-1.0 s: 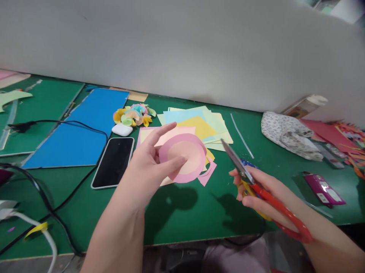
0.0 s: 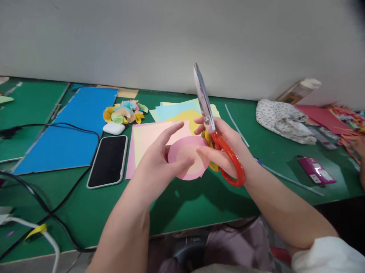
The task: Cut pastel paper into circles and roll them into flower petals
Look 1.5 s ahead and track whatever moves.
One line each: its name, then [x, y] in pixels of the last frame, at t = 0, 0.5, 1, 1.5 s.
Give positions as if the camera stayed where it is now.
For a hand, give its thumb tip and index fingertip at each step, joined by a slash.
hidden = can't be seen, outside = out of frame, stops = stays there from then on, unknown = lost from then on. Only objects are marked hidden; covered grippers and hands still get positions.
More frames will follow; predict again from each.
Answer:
stacked pink and peach paper circles: [189, 158] [188, 148] stops
left hand: [196, 156]/[182, 124] [192, 146]/[171, 121] [189, 148]/[172, 121] [189, 146]/[174, 124]

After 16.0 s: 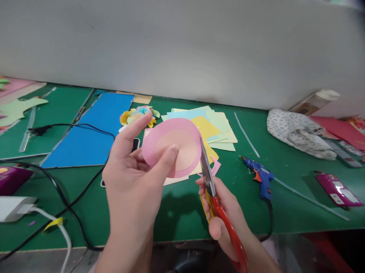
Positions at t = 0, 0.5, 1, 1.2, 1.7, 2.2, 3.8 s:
red and yellow handled scissors: [214, 199] [218, 200] [221, 201] [222, 201] [224, 201] [226, 201] [231, 200]
stacked pink and peach paper circles: [172, 147] [173, 150] [177, 153] [179, 154] [178, 155] [178, 156] [188, 162]
left hand: [175, 146]/[149, 114] [179, 149]/[153, 115] [182, 151]/[160, 118] [184, 153]/[165, 119] [184, 153]/[164, 118] [184, 154]/[167, 121] [195, 157]/[179, 127]

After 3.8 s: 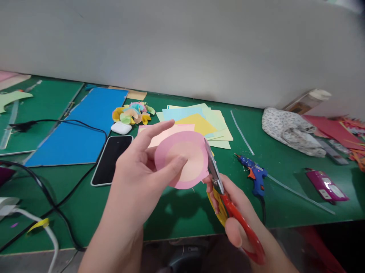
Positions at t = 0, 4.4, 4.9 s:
red and yellow handled scissors: [224, 197] outside hidden
stacked pink and peach paper circles: [181, 159] outside outside

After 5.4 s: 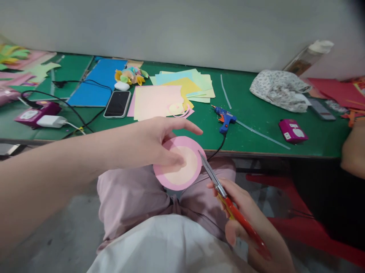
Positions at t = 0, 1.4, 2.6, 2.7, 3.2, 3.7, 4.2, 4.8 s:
stacked pink and peach paper circles: [178, 163] [196, 163] [198, 166] [198, 166] [198, 167] [197, 166] stops
left hand: [181, 159]/[197, 136] [199, 164]/[186, 141] [200, 166]/[193, 152] [200, 165]/[194, 152] [200, 167]/[192, 150] [201, 168]/[191, 148] [197, 167]/[186, 144] [197, 168]/[187, 145]

